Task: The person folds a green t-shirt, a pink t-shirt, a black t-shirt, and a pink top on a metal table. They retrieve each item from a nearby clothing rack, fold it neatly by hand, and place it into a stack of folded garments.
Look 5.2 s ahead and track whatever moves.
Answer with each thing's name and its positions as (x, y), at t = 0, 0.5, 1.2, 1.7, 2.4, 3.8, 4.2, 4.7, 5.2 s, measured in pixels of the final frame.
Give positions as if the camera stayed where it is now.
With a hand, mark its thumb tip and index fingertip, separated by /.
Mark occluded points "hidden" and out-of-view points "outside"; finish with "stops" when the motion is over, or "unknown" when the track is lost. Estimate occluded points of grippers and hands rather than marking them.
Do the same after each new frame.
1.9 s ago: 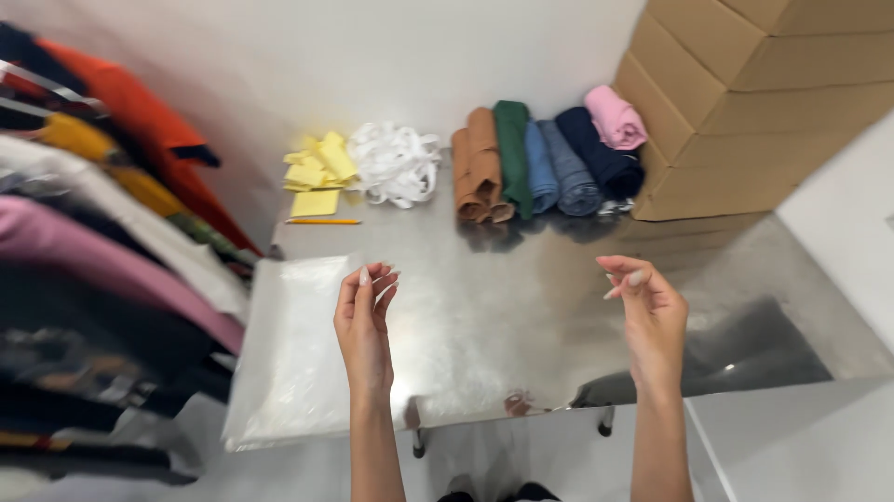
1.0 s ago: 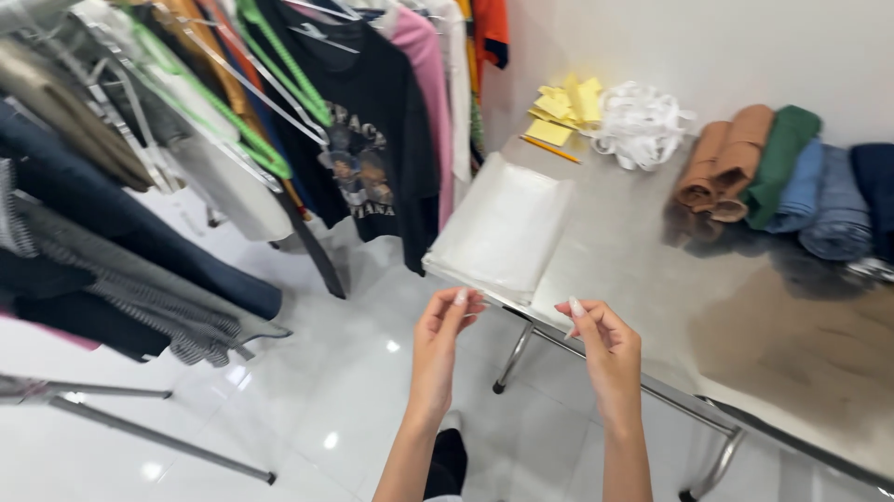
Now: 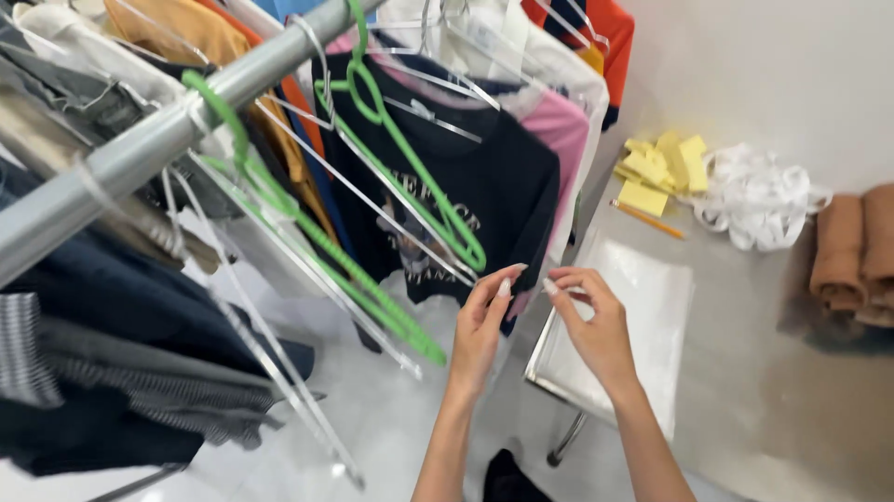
black graphic t-shirt: (440, 202) (440, 202) (443, 212) (438, 215) (482, 299) outside outside outside outside
left hand: (508, 283)/(520, 268) (522, 175)/(494, 149) (554, 175)/(546, 184) (544, 209)/(549, 225) (451, 231)/(449, 232) outside outside outside outside
right hand: (548, 288)/(554, 292) (536, 172)/(548, 147) (556, 221)/(552, 223) (555, 242)/(549, 245) (499, 246)/(494, 247) outside outside outside outside

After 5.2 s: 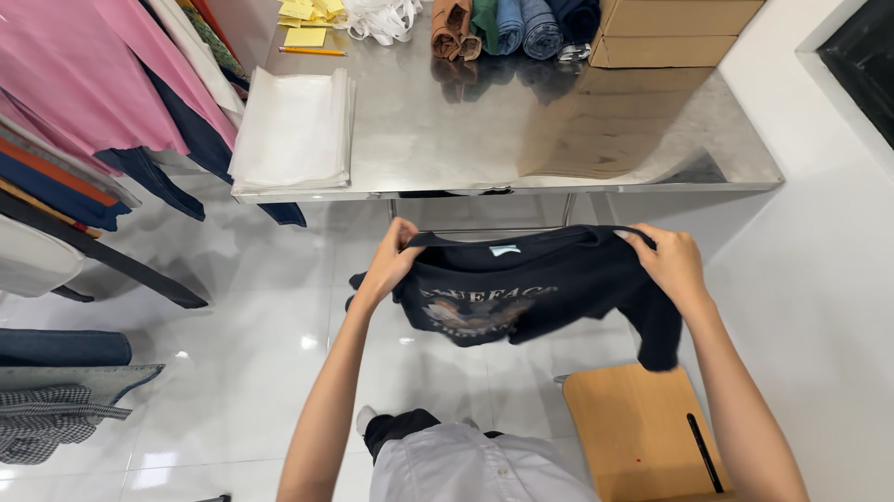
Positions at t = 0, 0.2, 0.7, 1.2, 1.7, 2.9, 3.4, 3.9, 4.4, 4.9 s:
black graphic t-shirt: (517, 290) (530, 305) (498, 306) (518, 295) (520, 303) (512, 311) (527, 313) (559, 343) (496, 290) (509, 241)
left hand: (424, 244)/(418, 236) (447, 297)/(438, 285) (386, 245)/(375, 237) (396, 257)/(391, 261) (420, 304)/(412, 287) (429, 242)/(410, 254) (553, 251)/(544, 268) (536, 319)/(535, 236) (496, 246)/(501, 219) (454, 210)/(451, 203)
right hand: (630, 234)/(628, 235) (639, 230)/(639, 233) (617, 258)/(608, 247) (633, 241)/(627, 233) (653, 231)/(643, 225) (616, 261)/(612, 268) (552, 255)/(527, 271) (557, 301)/(541, 284) (581, 250)/(577, 237) (566, 205)/(561, 193)

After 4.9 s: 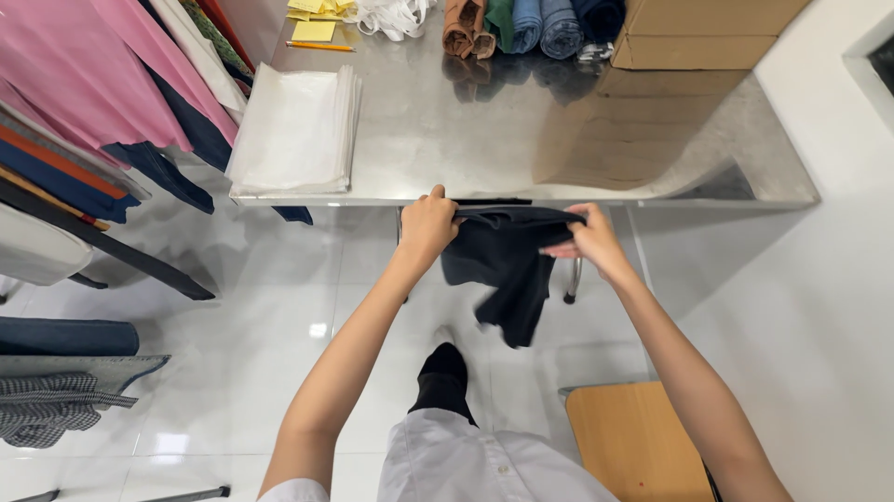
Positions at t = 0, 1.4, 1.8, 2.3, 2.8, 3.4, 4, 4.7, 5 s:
black graphic t-shirt: (510, 258) (494, 121) (488, 142) (487, 169) (491, 156) stops
left hand: (454, 223)/(450, 214) (466, 35)/(473, 18) (464, 101)/(465, 107) (467, 132)/(475, 107) (470, 114)/(477, 101) (470, 112)/(471, 93) (460, 99)/(466, 83) (461, 115)/(465, 95) (457, 119)/(464, 95)
right hand: (572, 223)/(568, 209) (526, 50)/(525, 37) (526, 103)/(515, 83) (515, 114)/(512, 95) (511, 124)/(514, 109) (513, 110)/(513, 93) (512, 103)/(509, 75) (510, 99)/(513, 79) (509, 113)/(507, 91)

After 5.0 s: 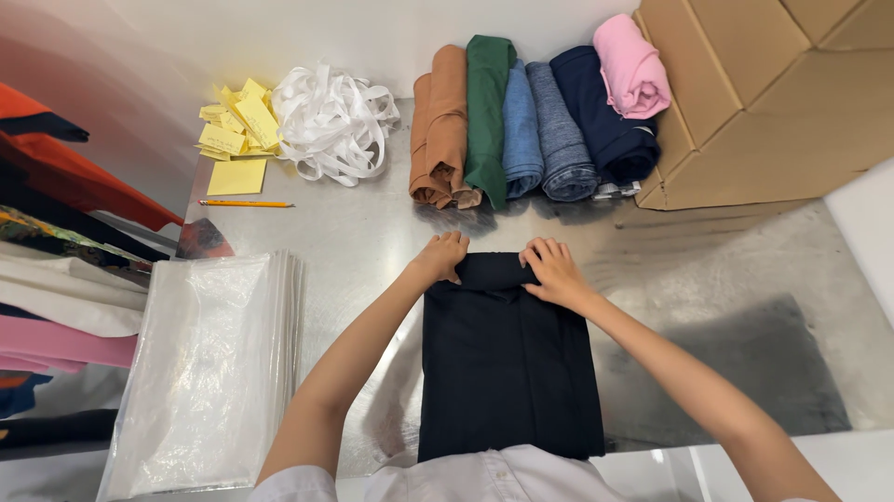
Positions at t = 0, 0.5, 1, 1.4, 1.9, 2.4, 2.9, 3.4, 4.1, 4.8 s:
black graphic t-shirt: (508, 356) (509, 355) (515, 354) (523, 369) (530, 374) (523, 369) (517, 370) (520, 375) (526, 370) (521, 348)
left hand: (456, 284)/(463, 248) (456, 305)/(466, 276) (484, 304)/(474, 266) (489, 330)/(491, 331) (500, 362)/(492, 341) (488, 323)/(491, 316) (486, 359)/(488, 320) (498, 328)/(504, 312) (501, 357)/(495, 312) (492, 351)/(489, 315)
right hand: (528, 288)/(525, 264) (534, 296)/(520, 262) (536, 308)/(527, 267) (542, 344)/(527, 303) (556, 346)/(538, 308) (540, 361)/(531, 317) (536, 360)/(530, 313) (539, 370)/(528, 315) (536, 373)/(526, 316) (535, 357)/(529, 320)

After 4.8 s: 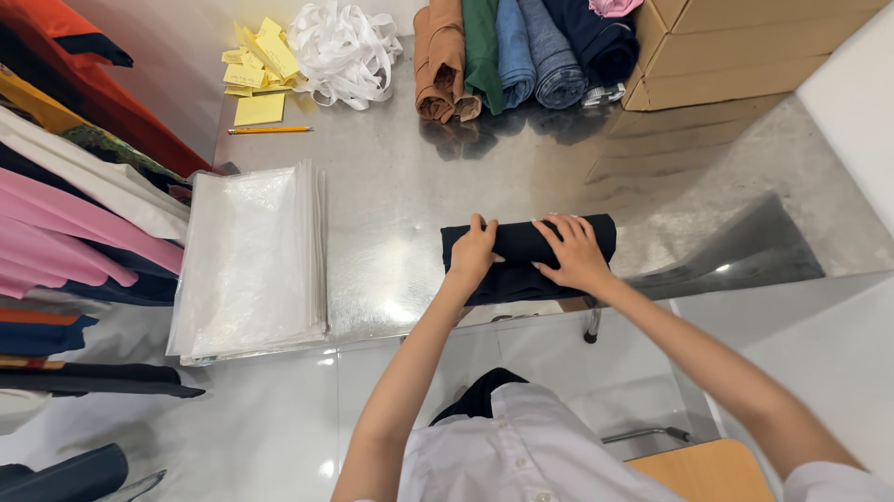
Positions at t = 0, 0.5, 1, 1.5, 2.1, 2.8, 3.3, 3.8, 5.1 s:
black graphic t-shirt: (525, 254) (527, 250) (518, 220) (571, 122) (571, 4) (539, 33) (529, 26) (424, 15) (399, 47)
rolled pink t-shirt: (615, 7) (615, 7) (615, 7) (615, 7) (615, 7) (615, 7) outside outside outside
left hand: (499, 260)/(494, 226) (492, 258)/(492, 244) (541, 214)/(524, 238) (602, 106)/(556, 142) (577, 16)/(554, 30) (551, 30)/(531, 53) (538, 27)/(521, 46) (420, 8)/(421, 33) (402, 37)/(395, 58)
right hand: (539, 262)/(531, 223) (540, 267)/(537, 222) (537, 263)/(538, 218) (574, 176)/(604, 127) (569, 51)/(591, 22) (585, 15)/outside (590, 27)/outside outside (453, 38)/(477, 5)

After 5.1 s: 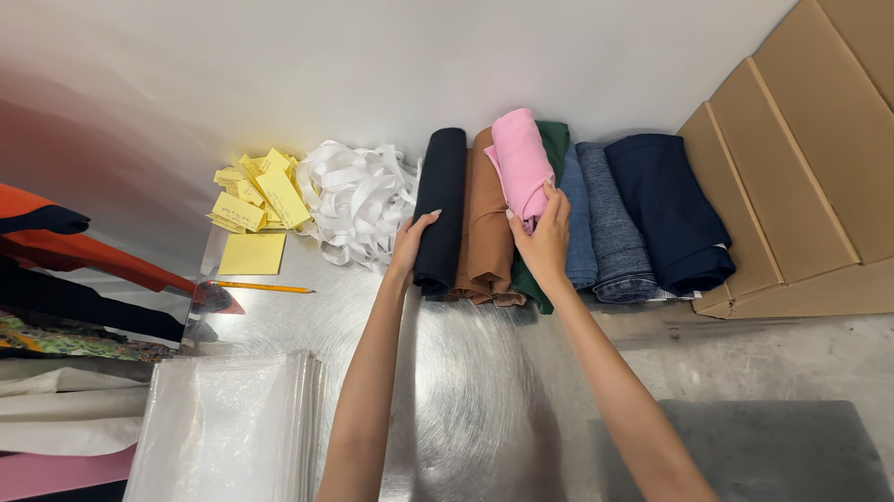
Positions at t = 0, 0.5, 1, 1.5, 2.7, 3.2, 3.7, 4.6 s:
left hand: (446, 209)/(432, 211) (438, 221)/(408, 222) (443, 245)/(430, 237) (408, 396)/(428, 371) outside outside outside outside
right hand: (509, 214)/(545, 181) (504, 226)/(551, 182) (526, 267)/(566, 234) (707, 428)/(709, 411) outside outside outside outside

